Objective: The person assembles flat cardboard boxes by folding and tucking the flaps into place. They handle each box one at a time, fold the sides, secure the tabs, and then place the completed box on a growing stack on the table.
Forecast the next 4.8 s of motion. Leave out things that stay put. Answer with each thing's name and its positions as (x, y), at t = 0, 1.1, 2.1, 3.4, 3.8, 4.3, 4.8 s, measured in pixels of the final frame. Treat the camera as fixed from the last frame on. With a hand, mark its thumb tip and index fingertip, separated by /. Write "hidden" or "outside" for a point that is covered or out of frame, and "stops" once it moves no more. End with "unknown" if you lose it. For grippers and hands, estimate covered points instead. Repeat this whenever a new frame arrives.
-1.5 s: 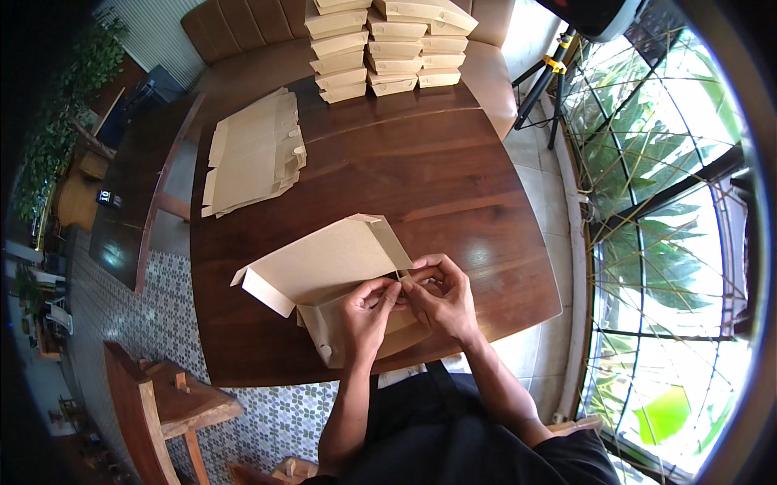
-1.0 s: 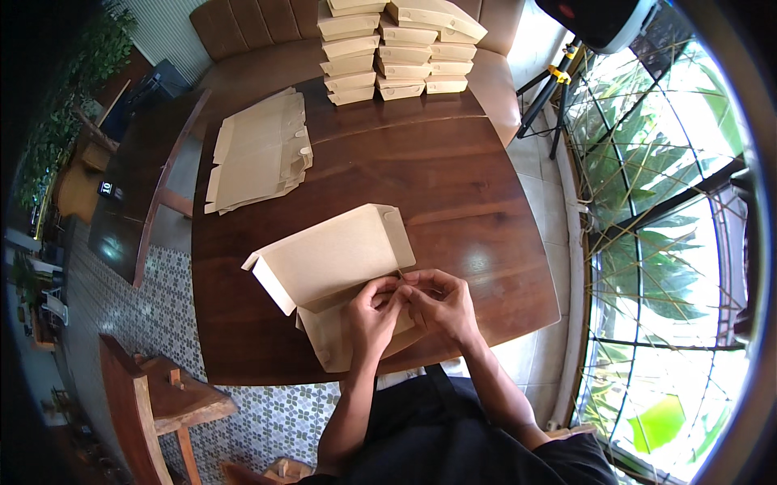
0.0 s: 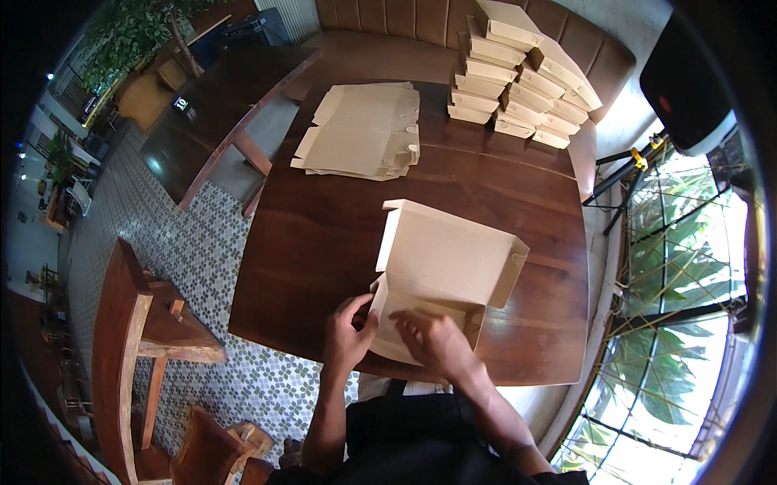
brown cardboard clamshell box: (439, 286) (464, 298) (468, 282) (464, 286) (463, 287) (461, 294) (440, 290)
left hand: (379, 312)/(370, 295) (398, 318)/(393, 309) (410, 311)/(409, 308) (411, 317)/(406, 321) (409, 317)/(409, 317) (413, 318)/(407, 313) (383, 306)/(374, 296)
right hand: (401, 330)/(394, 315) (418, 304)/(412, 299) (422, 310)/(426, 296) (420, 315)/(422, 309) (418, 318)/(418, 313) (418, 316)/(421, 311) (497, 297)/(514, 283)

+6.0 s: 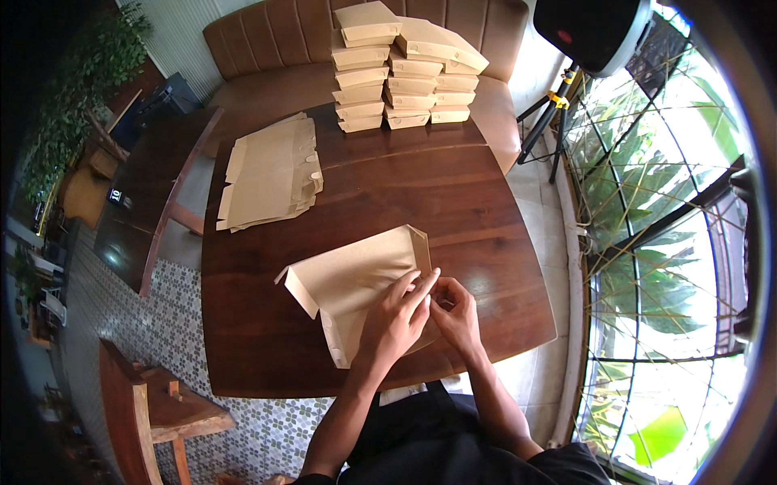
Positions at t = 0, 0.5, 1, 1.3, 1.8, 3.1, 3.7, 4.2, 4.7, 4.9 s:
brown cardboard clamshell box: (362, 291) (369, 293) (370, 297) (352, 300) (354, 302) (348, 305) (347, 304) (349, 304) (343, 299) (343, 299)
left hand: (426, 297)/(433, 274) (312, 267)/(306, 252) (402, 221)/(400, 221) (398, 253)/(380, 244) (395, 257)/(389, 247) (386, 263)/(383, 254) (382, 263)/(378, 254) (379, 269)/(377, 259) (367, 269)/(369, 260) (367, 268)/(370, 260)
right hand: (425, 296)/(429, 284) (424, 292)/(431, 274) (420, 241)/(422, 239) (413, 243)/(411, 239) (411, 249)/(405, 247) (397, 256)/(398, 251) (392, 261)/(393, 253) (393, 267)/(388, 259) (389, 271)/(385, 263) (389, 271)/(384, 265)

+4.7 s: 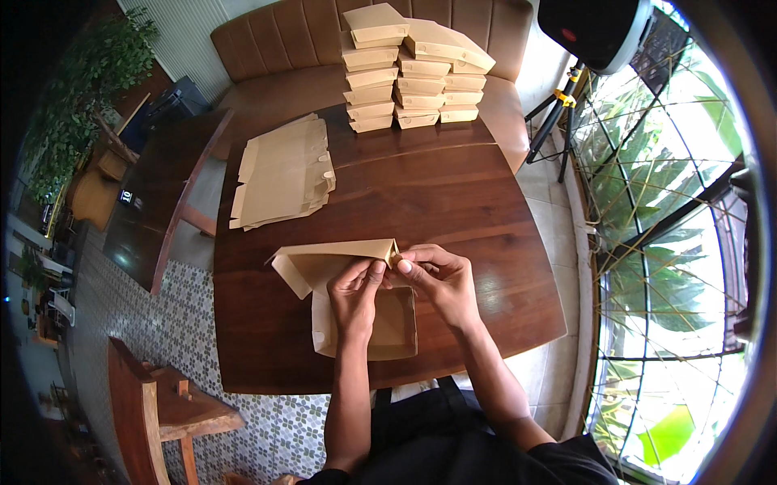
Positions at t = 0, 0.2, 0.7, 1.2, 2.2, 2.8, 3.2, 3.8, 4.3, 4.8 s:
brown cardboard clamshell box: (357, 293) (356, 294) (358, 292) (362, 278) (387, 289) (409, 293) (425, 285) stops
left hand: (380, 264)/(382, 255) (381, 263)/(383, 255) (389, 261)/(387, 252) (399, 275)/(401, 250) (334, 296)/(315, 285) (350, 308)/(346, 303) (351, 303)/(350, 297) (370, 302)/(369, 295) (373, 302)/(367, 299) (377, 303)/(369, 303)
right hand: (402, 266)/(398, 258) (402, 266)/(397, 259) (403, 263)/(404, 253) (404, 259)/(412, 249) (454, 245)/(459, 238) (370, 311)/(371, 308) (377, 308)/(382, 298) (384, 300)/(386, 292) stops

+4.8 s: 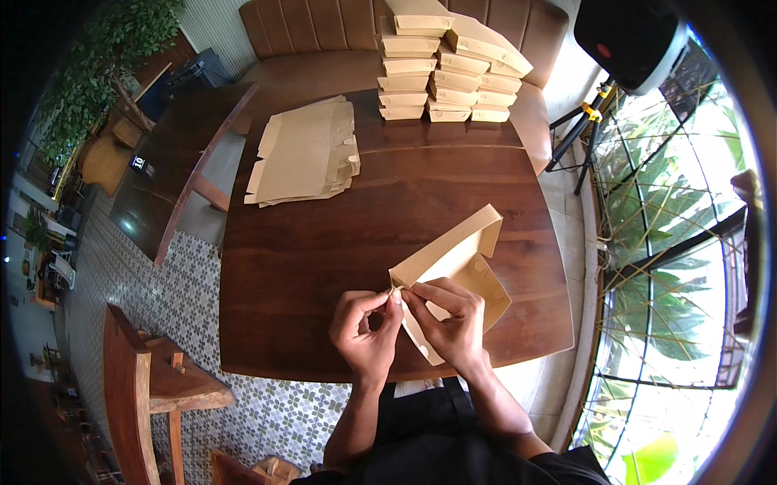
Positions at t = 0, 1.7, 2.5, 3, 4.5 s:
brown cardboard clamshell box: (452, 279) (450, 271) (449, 272) (445, 266) (411, 303)
left hand: (396, 296)/(389, 295) (395, 292)/(388, 283) (388, 282)/(381, 262) (386, 273)/(373, 257) (327, 309)/(341, 282)
right hand: (408, 297)/(408, 286) (405, 284)/(402, 273) (397, 272)/(394, 260) (393, 268)/(395, 262) (476, 286)/(472, 270)

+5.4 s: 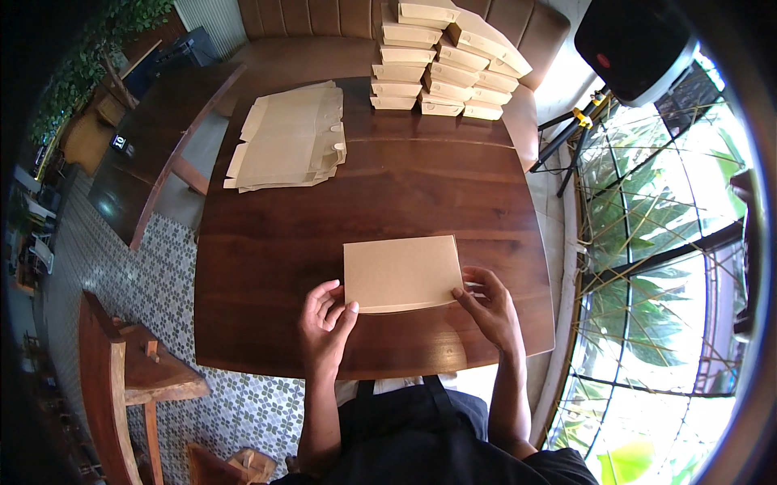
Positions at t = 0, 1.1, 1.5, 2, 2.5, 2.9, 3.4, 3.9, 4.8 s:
brown cardboard clamshell box: (402, 274) (399, 273) (409, 258) (382, 275) (379, 276) (388, 290) (387, 288) (387, 279) (414, 317)
left hand: (356, 305)/(337, 282) (351, 302)/(337, 276) (381, 316)/(377, 280) (326, 266)/(320, 253) (302, 253)/(302, 250) (337, 274)/(337, 264) (322, 276)/(336, 268) (381, 321)/(337, 265) (391, 304)/(389, 269)
right hand: (454, 291)/(464, 273) (453, 271)/(456, 257) (449, 271)/(455, 265) (411, 316)/(443, 282) (401, 348)/(413, 312) (378, 338)/(372, 300) (369, 351)/(351, 296) (363, 342)/(356, 291) (428, 342)/(425, 289)

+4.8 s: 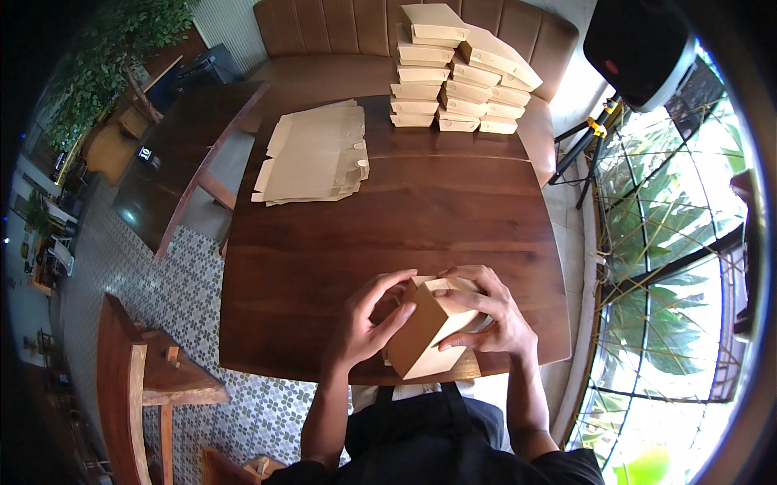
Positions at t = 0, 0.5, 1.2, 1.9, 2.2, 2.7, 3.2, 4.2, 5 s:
brown cardboard clamshell box: (431, 323) (435, 327) (428, 329) (419, 317) (426, 325) (422, 315) (446, 305) (438, 293) (440, 289)
left hand: (410, 311)/(408, 278) (415, 312)/(420, 279) (410, 291)/(409, 261) (387, 278)/(370, 262) (365, 279)/(354, 266) (411, 298)/(386, 271) (428, 333)/(413, 277) (416, 316)/(403, 276) (427, 321)/(407, 274)
right hand: (444, 348)/(442, 296) (452, 352)/(446, 306) (445, 356)/(433, 305) (411, 367)/(440, 301) (441, 368)/(482, 310) (421, 353)/(443, 295) (450, 322)/(490, 264) (439, 304)/(472, 255) (444, 286)/(482, 241)

